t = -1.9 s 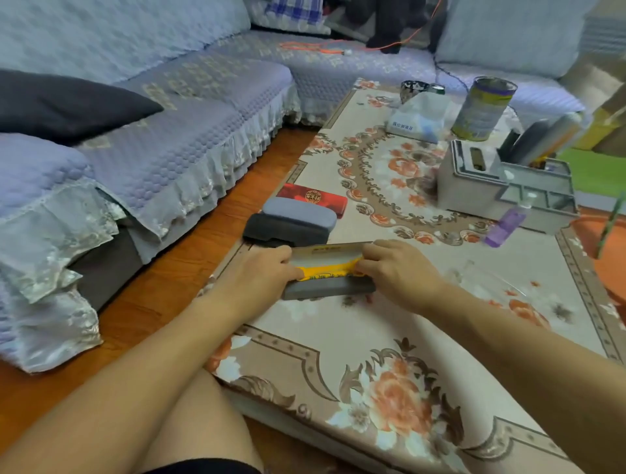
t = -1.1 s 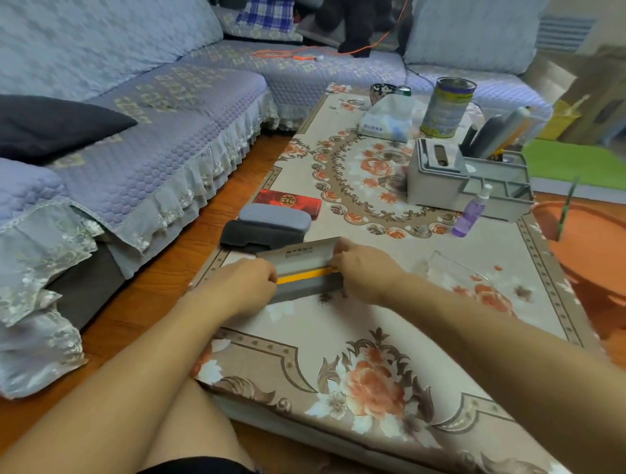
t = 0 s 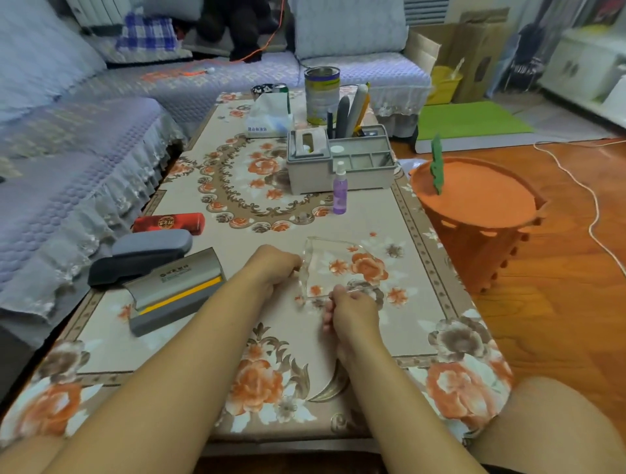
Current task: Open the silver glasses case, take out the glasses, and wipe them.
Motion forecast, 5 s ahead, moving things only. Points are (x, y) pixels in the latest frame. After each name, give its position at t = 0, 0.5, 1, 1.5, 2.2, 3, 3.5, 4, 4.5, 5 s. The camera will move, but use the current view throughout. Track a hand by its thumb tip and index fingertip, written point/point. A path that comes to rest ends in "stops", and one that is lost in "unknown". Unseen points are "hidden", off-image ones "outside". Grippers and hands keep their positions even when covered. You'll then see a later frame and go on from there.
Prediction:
clear-framed glasses: (315, 272) (291, 325) (266, 333) (248, 342) (218, 328) (129, 297) (147, 285) (159, 300) (163, 299) hidden
left hand: (299, 264)/(293, 271) (286, 332)/(295, 333) (268, 339)/(276, 337) (250, 341)/(257, 338) (230, 331)/(229, 335) (140, 300)/(147, 298) (87, 285)/(100, 277) (119, 286)/(130, 281) (116, 287)/(125, 278) (120, 289)/(126, 295)
right hand: (338, 288)/(328, 298) (304, 336)/(310, 318) (281, 342)/(279, 342) (293, 282)/(285, 267) (244, 331)/(233, 322) (155, 295)/(159, 286) (167, 270)/(163, 275) (178, 287)/(184, 296) (190, 290)/(181, 288) (204, 267)/(206, 262)

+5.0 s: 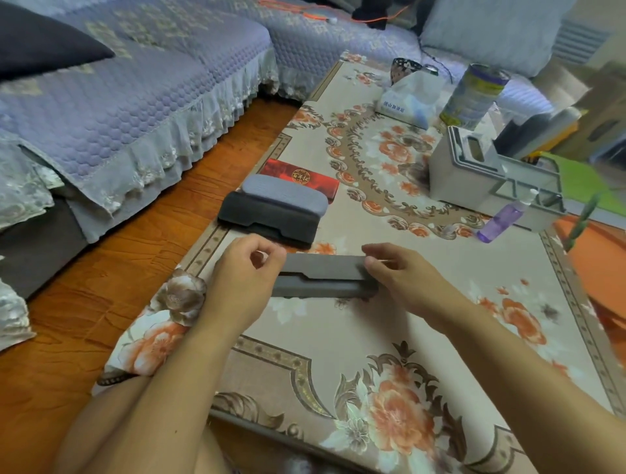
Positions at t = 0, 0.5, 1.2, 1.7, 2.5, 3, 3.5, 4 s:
silver-grey glasses case: (324, 275) (324, 277) (253, 250) (247, 247) stops
purple spray bottle: (502, 221) (502, 221) (502, 221) (502, 221) (514, 220) (427, 262) (397, 238) (423, 292)
small clear bottle cap: hidden hidden hidden hidden hidden hidden (439, 229) (492, 286)
left hand: (279, 246)/(281, 254) (281, 261)/(285, 237) (211, 253)/(199, 206) (298, 273)/(320, 248) (410, 247)/(404, 237) (425, 275)/(426, 266) (394, 251)/(389, 260) (407, 293)/(399, 286)
right hand: (367, 255)/(359, 247) (369, 257)/(361, 242) (285, 274)/(295, 227) (397, 288)/(406, 253) (496, 224)/(501, 222) (434, 282)/(424, 260) (456, 237)/(446, 228) (497, 289)/(494, 275)

